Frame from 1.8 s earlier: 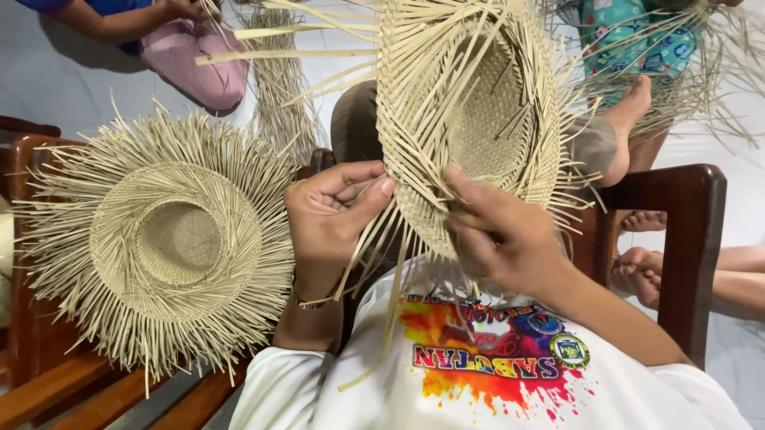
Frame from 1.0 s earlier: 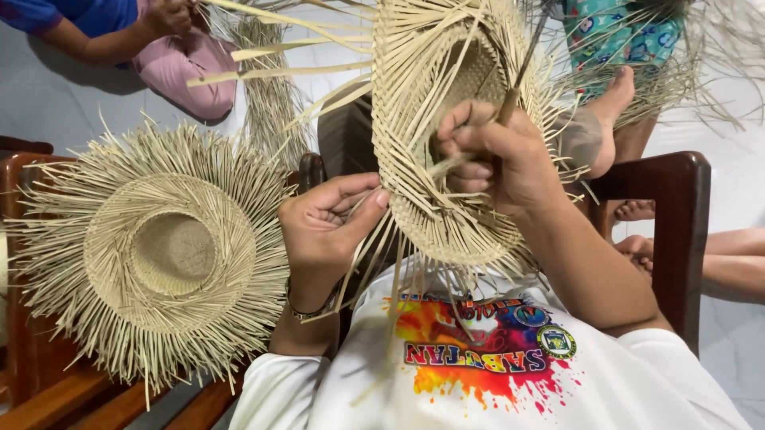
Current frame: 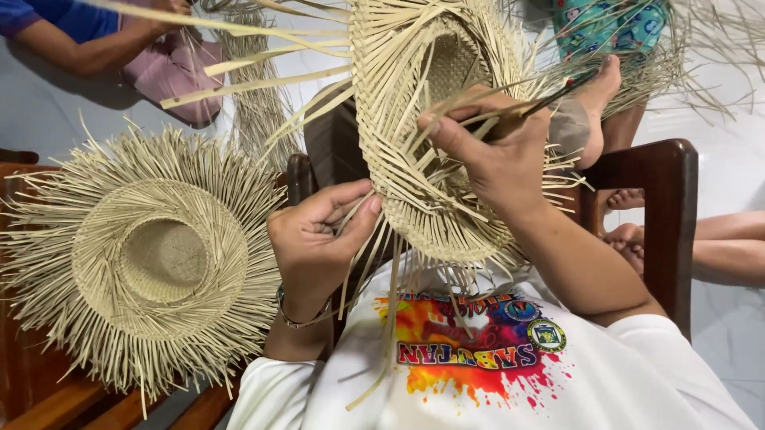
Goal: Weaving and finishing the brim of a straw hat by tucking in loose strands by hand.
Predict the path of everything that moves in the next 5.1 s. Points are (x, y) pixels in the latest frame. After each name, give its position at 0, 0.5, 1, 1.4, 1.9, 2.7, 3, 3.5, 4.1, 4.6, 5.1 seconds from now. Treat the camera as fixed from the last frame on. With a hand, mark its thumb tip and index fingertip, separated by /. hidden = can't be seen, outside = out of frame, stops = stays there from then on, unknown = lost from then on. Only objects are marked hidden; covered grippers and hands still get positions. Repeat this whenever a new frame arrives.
wooden-handled metal awl: (532, 107) (509, 98) (487, 98) (477, 98) (485, 94) (476, 103) (473, 105) (477, 112) (494, 111) (469, 172) (446, 229)
left hand: (372, 208)/(370, 187) (370, 195)/(372, 183) (365, 201)/(365, 180) (364, 198)/(369, 185) (372, 199)/(374, 184) (376, 206)/(374, 188) (374, 206)/(377, 191) (373, 203)/(379, 190) (387, 204)/(392, 200) (380, 195)/(382, 195) (370, 191)/(376, 182)
right hand: (412, 116)/(424, 116) (404, 133)/(411, 127) (396, 152)/(399, 141) (404, 141)/(405, 139) (399, 127)/(409, 129) (410, 167)/(414, 152) (409, 165)/(409, 149) (403, 166)/(409, 150) (406, 152)/(419, 147) (450, 105)/(449, 94) (411, 190)/(407, 187)

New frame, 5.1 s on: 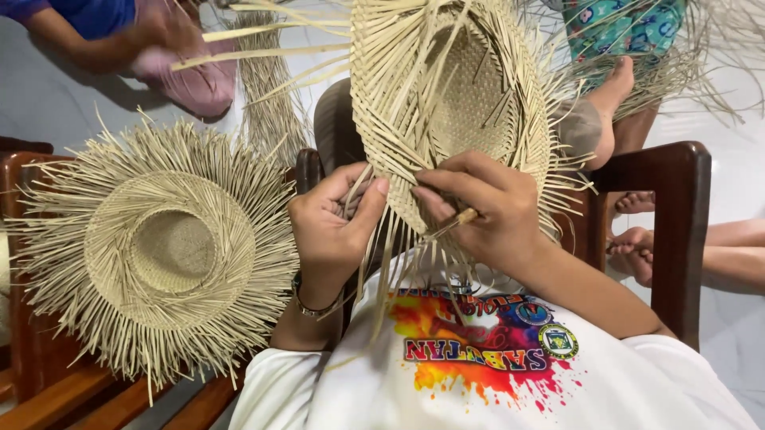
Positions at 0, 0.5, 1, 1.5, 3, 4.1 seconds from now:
straw hat with long loose strands: (452, 107) (453, 112) (455, 117) (464, 126) (468, 125) (460, 121)
wooden-handled metal awl: (454, 222) (454, 182) hidden hidden (444, 196) (430, 191)
left hand: (380, 183)/(385, 174) (380, 186)/(385, 174) (368, 170)/(377, 158) (389, 200)/(393, 191) (397, 185)/(401, 191) (390, 183)/(393, 193)
right hand: (420, 182)/(417, 179) (424, 200)/(430, 208) (469, 194)/(467, 194) (472, 225)/(441, 202) (472, 217)/(451, 196) (470, 220)/(437, 193)

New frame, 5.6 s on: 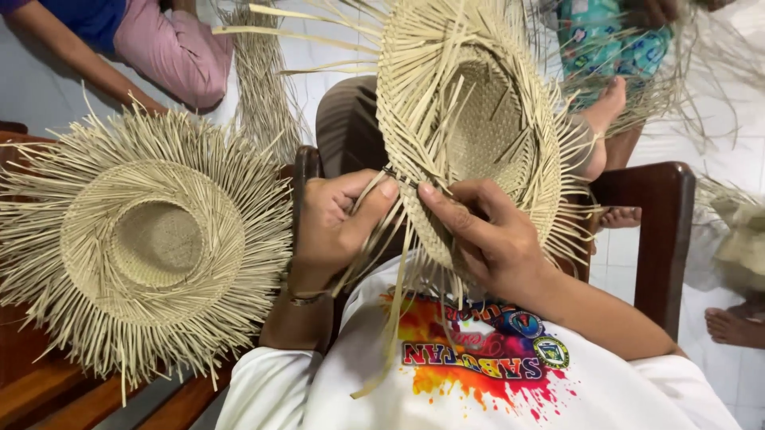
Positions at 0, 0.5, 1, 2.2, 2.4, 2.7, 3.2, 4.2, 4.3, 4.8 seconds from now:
straw hat with long loose strands: (471, 129) (466, 129) (465, 129) (463, 130) (469, 125) (476, 126) (467, 128) (470, 111) (475, 107) (507, 110)
wooden-handled metal awl: (433, 189) (430, 189) (423, 185) (424, 187) (428, 184) (434, 174) (414, 174) (405, 174) (404, 172) (430, 175)
left hand: (391, 186)/(400, 207) (374, 183)/(382, 187) (369, 176)/(366, 169) (377, 159)/(371, 153) (375, 152)/(353, 140) (302, 136)/(334, 146) (352, 167)/(355, 157) (358, 158)/(352, 151) (361, 158)/(354, 151) (392, 156)/(383, 135)
right hand: (453, 214)/(417, 192) (444, 211)/(415, 189) (438, 205)/(406, 183) (434, 206)/(400, 184) (439, 204)/(408, 178) (446, 199)/(419, 173) (425, 203)/(396, 173) (410, 208)/(383, 167) (413, 205)/(383, 165) (421, 198)/(405, 162)

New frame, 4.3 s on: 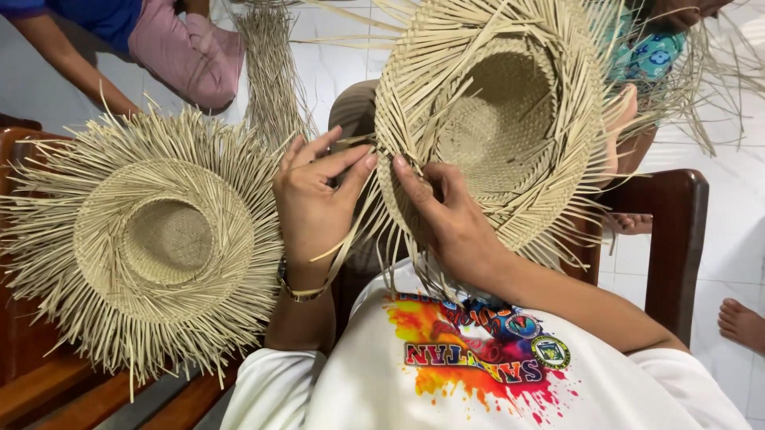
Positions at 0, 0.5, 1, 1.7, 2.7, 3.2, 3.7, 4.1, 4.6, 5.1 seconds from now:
straw hat with long loose strands: (490, 110) (522, 114) (532, 118) (532, 116) (506, 115) (512, 120) (506, 118) (502, 119) (512, 119) (511, 118)
wooden-handled metal awl: (418, 173) (443, 177) (454, 193) (463, 228) (474, 239) (474, 244) (477, 239) (483, 238) (469, 224) (465, 195)
left hand: (376, 158)/(370, 152) (406, 158)/(398, 137) (413, 149)/(411, 142) (411, 152)/(410, 143) (394, 144)/(392, 124) (398, 145)/(399, 135) (392, 146)/(398, 141) (390, 148)/(393, 139) (406, 162)/(404, 148) (403, 161)/(407, 149)
right hand: (425, 207)/(398, 166) (433, 200)/(419, 163) (450, 211)/(440, 183) (465, 226)/(446, 204) (488, 255)/(472, 233) (491, 260)/(471, 239) (481, 253)/(468, 230) (489, 257)/(494, 232) (454, 240)/(465, 222) (470, 226)/(467, 199)

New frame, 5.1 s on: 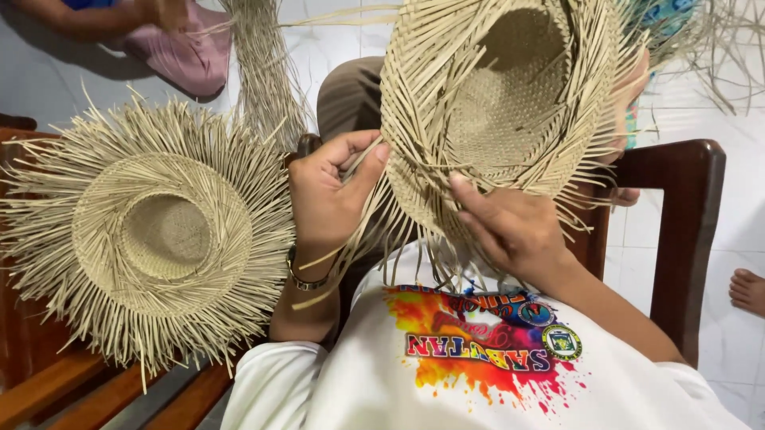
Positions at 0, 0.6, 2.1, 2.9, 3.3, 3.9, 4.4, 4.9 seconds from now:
straw hat with long loose strands: (500, 96) (495, 95) (489, 96) (503, 101) (504, 97) (510, 94) (516, 102) (517, 104)
wooden-handled metal awl: (454, 182) (430, 173) (419, 191) (421, 225) (454, 172) (522, 63) (540, 79) (536, 84)
left hand: (383, 150)/(387, 136) (387, 150)/(395, 139) (380, 143)/(385, 132) (384, 148)/(390, 141) (399, 156)/(406, 145) (403, 165)/(397, 145) (412, 172)/(409, 152) (413, 170)/(410, 150)
right hand: (461, 213)/(456, 186) (451, 203)/(433, 177) (438, 214)/(422, 184) (431, 234)/(406, 212) (504, 110)/(493, 83) (487, 114)/(468, 84) (468, 98)/(476, 100) (459, 115)/(470, 116)

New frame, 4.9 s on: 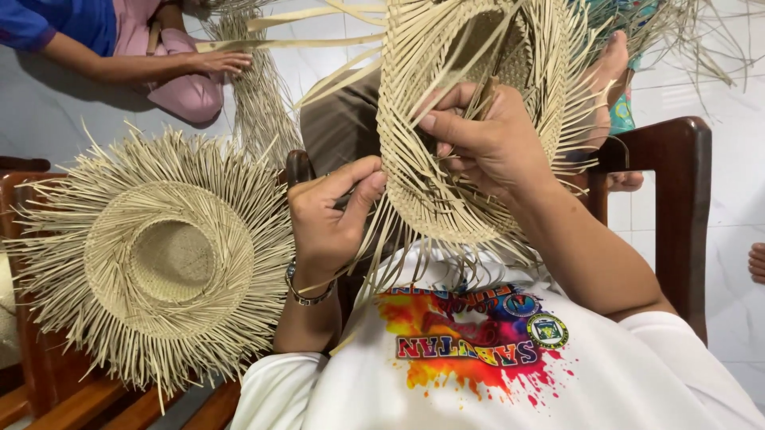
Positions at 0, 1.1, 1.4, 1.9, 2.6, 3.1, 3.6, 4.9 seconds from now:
straw hat with long loose strands: (473, 105) (475, 98) (477, 95) (479, 97) (480, 98) (480, 100) (473, 101) (457, 101)
wooden-handled metal awl: (490, 84) (505, 85) (495, 79) (496, 93) (515, 94) (515, 94) (503, 95) (514, 69)
left hand: (381, 179)/(378, 159) (376, 171)/(382, 162) (379, 176)/(384, 163) (388, 175)/(393, 169) (390, 177)/(395, 171) (390, 177)/(395, 170) (382, 175)/(385, 169) (386, 183)/(389, 191)
right hand: (420, 121)/(432, 121) (413, 136)/(411, 117) (414, 126)/(421, 103) (422, 134)/(425, 110) (428, 137)/(435, 124) (422, 125)/(431, 123) (434, 135)/(430, 136) (479, 102)/(494, 30)

